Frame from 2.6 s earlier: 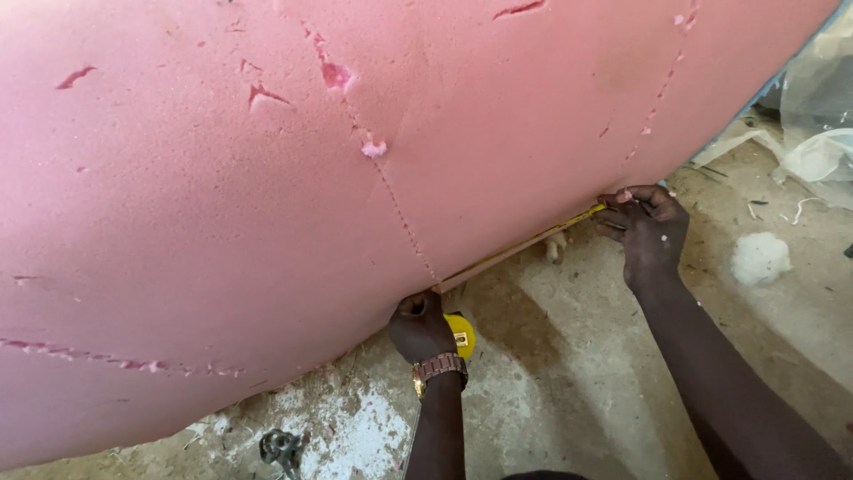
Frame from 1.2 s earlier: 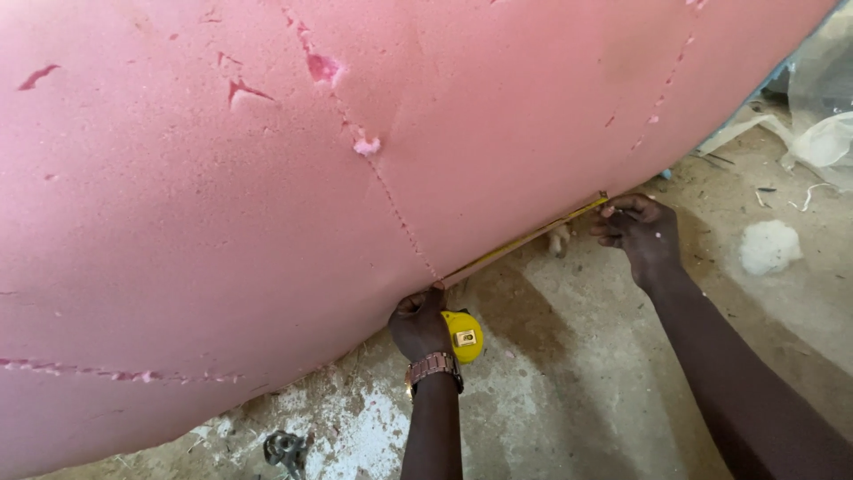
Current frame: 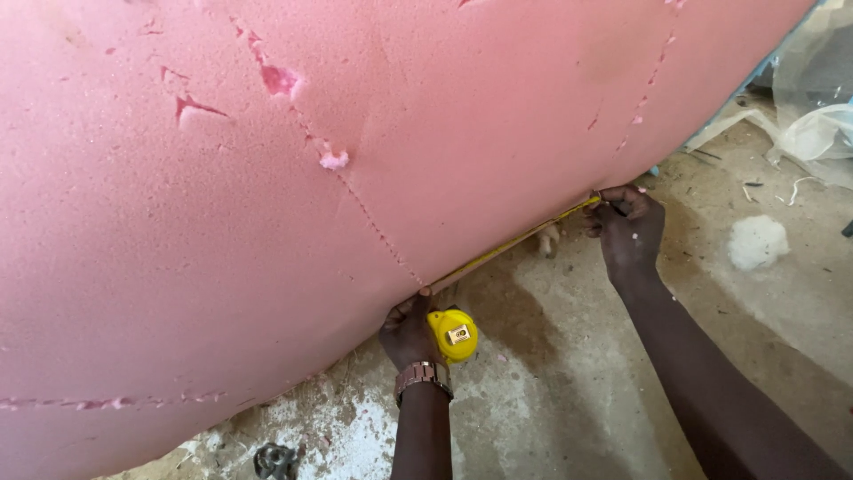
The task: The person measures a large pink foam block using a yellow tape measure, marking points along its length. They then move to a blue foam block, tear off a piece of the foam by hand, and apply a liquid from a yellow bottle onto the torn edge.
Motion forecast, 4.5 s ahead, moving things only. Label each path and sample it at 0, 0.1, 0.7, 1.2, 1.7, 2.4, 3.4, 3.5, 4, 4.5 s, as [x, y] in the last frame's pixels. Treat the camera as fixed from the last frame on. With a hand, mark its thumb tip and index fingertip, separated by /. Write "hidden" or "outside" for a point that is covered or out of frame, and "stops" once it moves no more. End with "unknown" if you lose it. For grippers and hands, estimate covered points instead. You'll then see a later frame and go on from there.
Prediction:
yellow tape measure: [454, 335] [455, 335] [454, 336] [447, 350] [439, 384] [437, 382] [454, 343] [454, 342] [449, 332] [456, 329]
left hand: [436, 284]/[423, 297] [433, 284]/[423, 295] [433, 285]/[422, 298] [432, 300]/[430, 308] [435, 334]/[435, 336] [437, 332]/[435, 332] [434, 307]/[426, 315] [432, 302]/[424, 315] [444, 340]/[435, 300] [444, 345]/[432, 302]
right hand: [597, 203]/[592, 200] [599, 202]/[594, 197] [586, 231]/[580, 225] [608, 197]/[597, 194] [602, 197]/[589, 196] [593, 225]/[586, 216] [526, 262]/[528, 257] [521, 258]/[522, 253] [518, 248]/[524, 242] [547, 240]/[544, 242]

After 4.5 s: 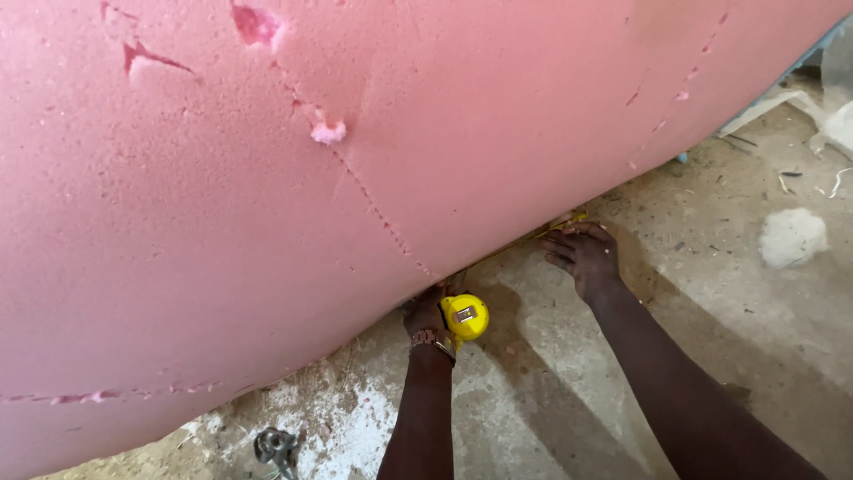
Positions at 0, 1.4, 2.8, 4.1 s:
yellow tape measure: [465, 316] [463, 321] [466, 433] [466, 431]
left hand: [453, 332]/[441, 287] [449, 347]/[446, 288] [460, 382]/[471, 358] [463, 382]/[470, 358]
right hand: [569, 228]/[566, 230] [595, 208]/[594, 204] [569, 222]/[575, 223] [578, 213]/[573, 214]

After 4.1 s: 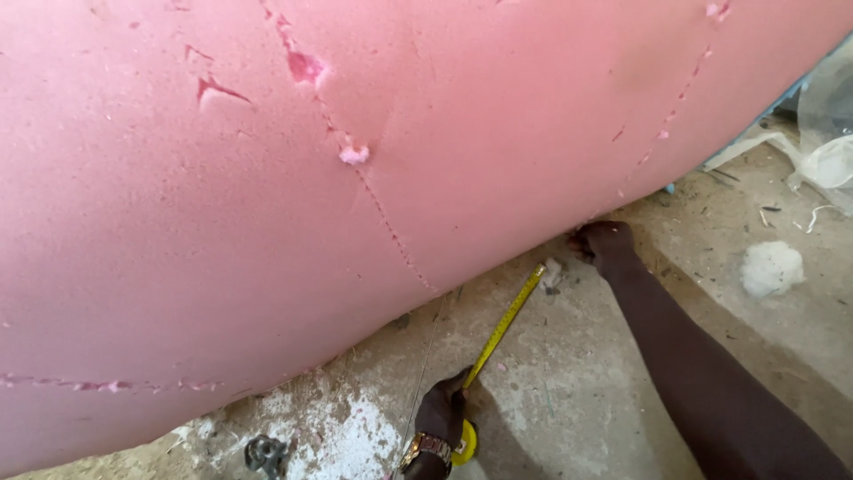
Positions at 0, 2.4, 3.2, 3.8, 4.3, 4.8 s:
yellow tape measure: [464, 441] [100, 11] outside outside outside outside
left hand: [462, 392]/[469, 369] outside/[89, 30] outside outside outside outside
right hand: [578, 232]/[574, 232] outside outside outside outside outside

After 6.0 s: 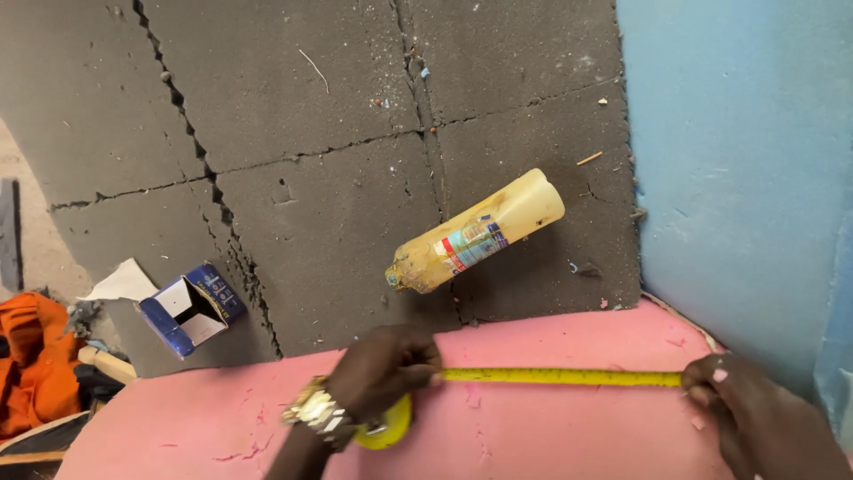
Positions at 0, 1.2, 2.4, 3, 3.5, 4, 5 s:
yellow tape measure: [384, 425] [409, 441] [404, 440] [403, 444] [403, 440] stops
thin pale pink scrap strip: [686, 323] [686, 323] [686, 323] [726, 363] [735, 379] [754, 401] outside
right hand: [705, 401]/[694, 384] [747, 396]/[748, 380] [739, 372]/[737, 353] [760, 418]/[757, 413] [781, 418]/[763, 404] [785, 447]/[781, 456] outside

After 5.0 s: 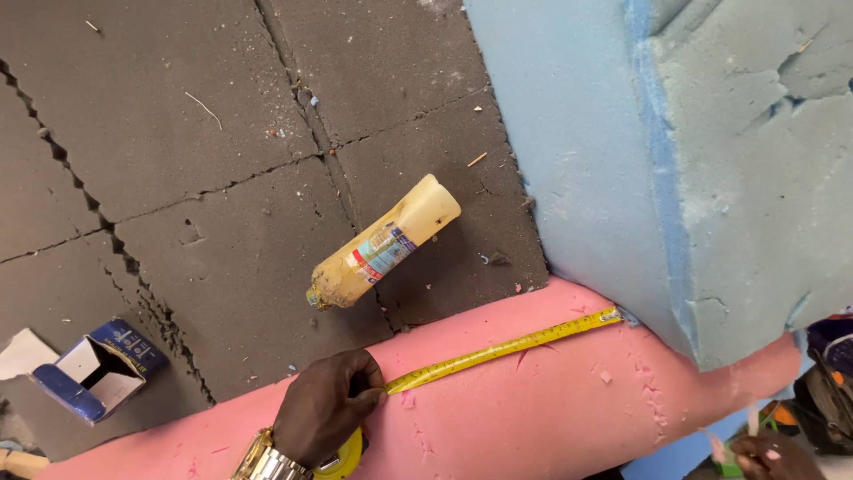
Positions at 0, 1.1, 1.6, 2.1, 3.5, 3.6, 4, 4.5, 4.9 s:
yellow tape measure: [341, 455] [335, 451] [328, 411] [321, 403] [325, 401] stops
left hand: [378, 397]/[373, 395] [371, 394]/[366, 391] [361, 359]/[357, 362] [357, 353]/[354, 359] [357, 349]/[350, 353] [357, 349]/[349, 353] [356, 349]/[350, 353] [358, 351]/[353, 353] [363, 352]/[354, 354]
right hand: [734, 441]/[732, 461] [673, 381]/[668, 360] [624, 326]/[622, 298] [608, 310]/[606, 293] [612, 315]/[610, 297] [614, 322]/[613, 298] [608, 311]/[605, 296] [606, 305]/[604, 290] [602, 300]/[599, 291]

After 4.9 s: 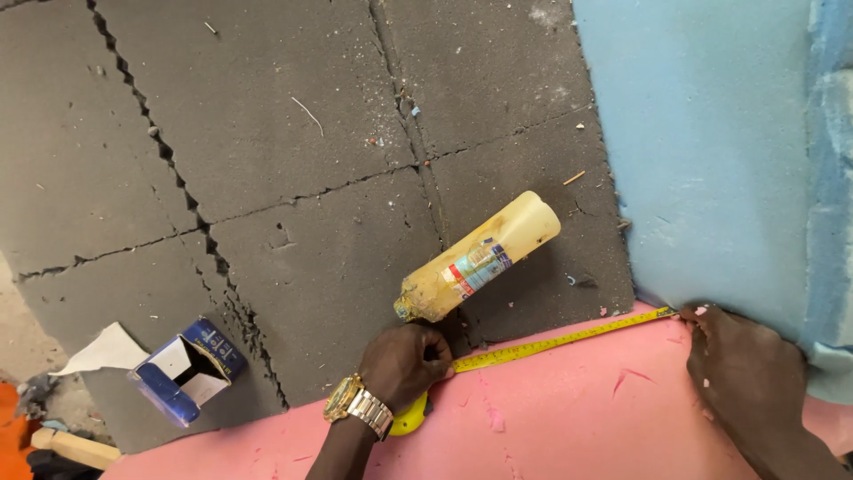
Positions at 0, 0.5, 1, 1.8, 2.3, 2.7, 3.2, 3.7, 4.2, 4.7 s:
yellow tape measure: [408, 415] [407, 412] [406, 410] [289, 460] [328, 206] [311, 215] stops
yellow plastic bottle: [478, 260] [478, 260] [478, 260] [478, 260] [478, 260] [478, 260] [460, 321] [511, 325] [488, 183] [488, 183]
small blue cardboard box: [187, 372] [187, 372] [187, 372] [187, 372] [187, 372] [187, 372] [204, 367] [254, 317] [270, 293] [270, 293]
small wooden marking stick: hidden hidden hidden hidden [586, 183] [489, 104] [489, 104] [489, 104] hidden hidden
left hand: [450, 368]/[442, 371] [451, 370]/[445, 372] [452, 370]/[447, 373] [340, 363]/[349, 354] [364, 210]/[355, 168] [295, 424]/[240, 384] [243, 396]/[138, 355] [274, 356]/[195, 304] [394, 365]/[292, 330] outside
right hand: [702, 331]/[694, 320] [766, 410]/[745, 369] [711, 345]/[716, 346] [679, 412]/[654, 402] [607, 204]/[593, 161] [537, 348]/[532, 278] [477, 390]/[449, 324] [546, 406]/[491, 342] [639, 308]/[654, 176] outside

